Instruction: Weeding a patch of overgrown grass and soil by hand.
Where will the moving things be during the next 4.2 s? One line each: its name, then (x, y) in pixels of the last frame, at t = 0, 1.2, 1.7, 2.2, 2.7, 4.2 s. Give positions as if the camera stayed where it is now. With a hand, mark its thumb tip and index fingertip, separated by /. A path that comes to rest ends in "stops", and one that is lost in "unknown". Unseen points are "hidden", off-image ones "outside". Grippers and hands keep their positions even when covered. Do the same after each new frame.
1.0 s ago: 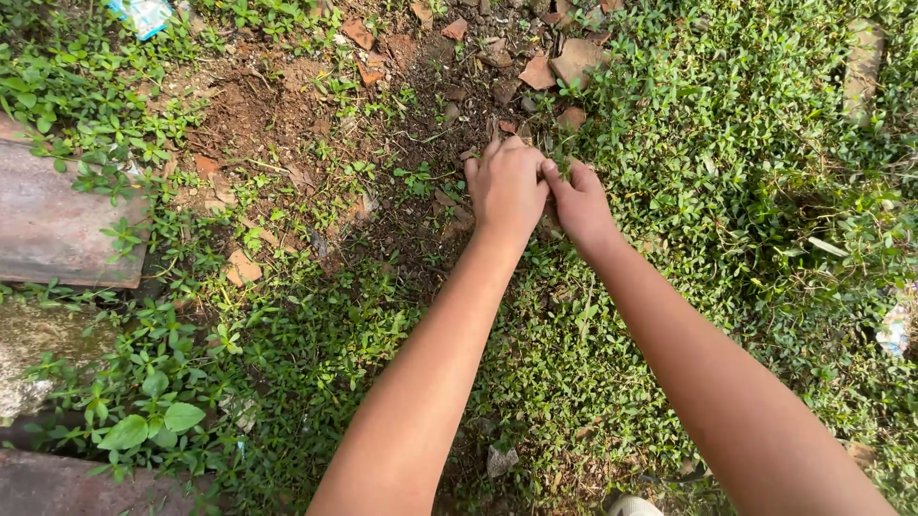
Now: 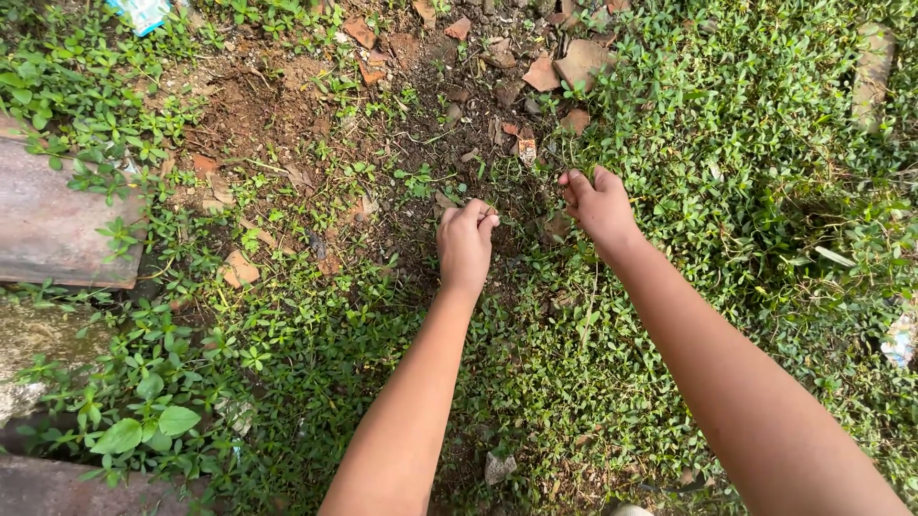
left hand: (495, 216)/(489, 216) (528, 271)/(527, 245) (532, 261)/(532, 257) (574, 168)/(561, 164) (562, 166)/(567, 128) (774, 219)/(850, 148)
right hand: (571, 171)/(565, 185) (589, 167)/(575, 180) (579, 173)/(567, 186) (586, 164)/(574, 176) (569, 152)/(565, 176) (848, 229)/outside

